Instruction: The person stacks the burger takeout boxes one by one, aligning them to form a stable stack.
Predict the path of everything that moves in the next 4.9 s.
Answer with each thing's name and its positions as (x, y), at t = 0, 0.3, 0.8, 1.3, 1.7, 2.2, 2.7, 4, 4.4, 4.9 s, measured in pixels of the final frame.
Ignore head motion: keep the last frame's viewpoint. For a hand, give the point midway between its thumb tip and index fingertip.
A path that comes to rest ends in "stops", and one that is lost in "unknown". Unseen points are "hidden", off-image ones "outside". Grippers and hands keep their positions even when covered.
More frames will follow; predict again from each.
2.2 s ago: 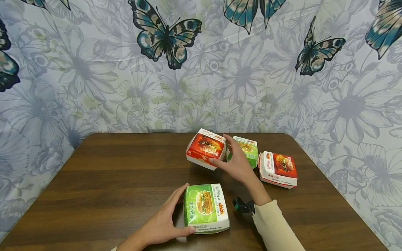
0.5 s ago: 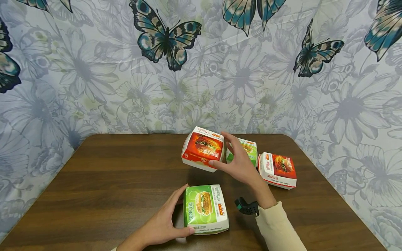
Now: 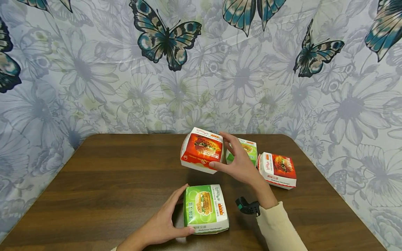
red and white burger box: (202, 150) (202, 151) (201, 154) (201, 155) (200, 157) (200, 159) (201, 161) (204, 170) (204, 173) (204, 176)
right hand: (215, 149) (215, 149) (215, 151) (215, 153) (213, 154) (213, 157) (215, 159) (217, 167) (217, 170) (218, 173)

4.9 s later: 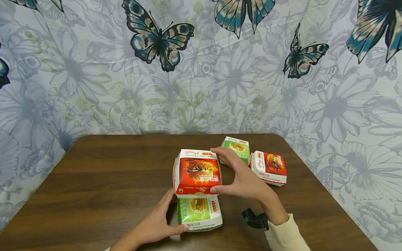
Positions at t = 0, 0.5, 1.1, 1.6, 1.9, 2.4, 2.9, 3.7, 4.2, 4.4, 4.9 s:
red and white burger box: (197, 174) (198, 177) (199, 180) (199, 185) (200, 187) stops
left hand: (186, 207) (186, 207) (186, 206) (186, 207) (186, 206) (186, 206) (185, 207) (182, 204) (178, 198) (179, 190) (180, 182)

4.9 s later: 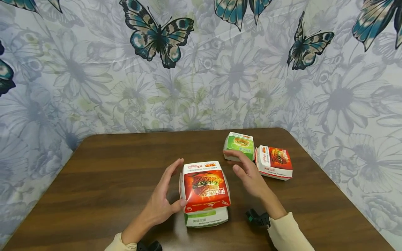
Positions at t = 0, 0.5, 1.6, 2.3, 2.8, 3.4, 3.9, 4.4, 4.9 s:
left hand: (184, 180) (180, 180) (188, 178) (193, 179) stops
right hand: (228, 159) (243, 151) (268, 149) (269, 152) (269, 153) (272, 154) (272, 156) (269, 157) (268, 158)

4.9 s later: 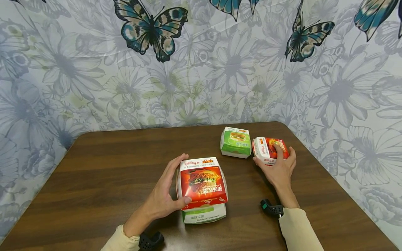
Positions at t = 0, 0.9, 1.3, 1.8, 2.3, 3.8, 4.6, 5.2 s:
red and white burger box: (271, 152) (271, 152) (271, 151) (271, 151) (271, 149) (268, 145) (266, 144) (263, 142)
right hand: (266, 153) (268, 152) (269, 152) (269, 151) (270, 150) (267, 147) (266, 145) (265, 144)

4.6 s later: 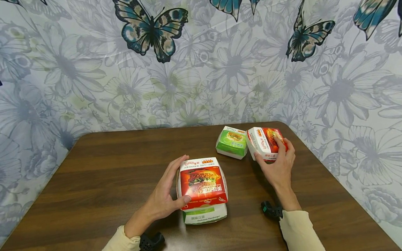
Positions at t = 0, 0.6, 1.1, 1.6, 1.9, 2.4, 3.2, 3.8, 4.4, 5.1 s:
red and white burger box: (266, 144) (264, 142) (263, 142) (262, 142) (260, 141) (258, 141) (254, 141) (252, 141) (248, 142) (243, 144)
right hand: (267, 145) (266, 144) (266, 143) (265, 143) (264, 143) (263, 143) (260, 144) (259, 144) (257, 146) (253, 148)

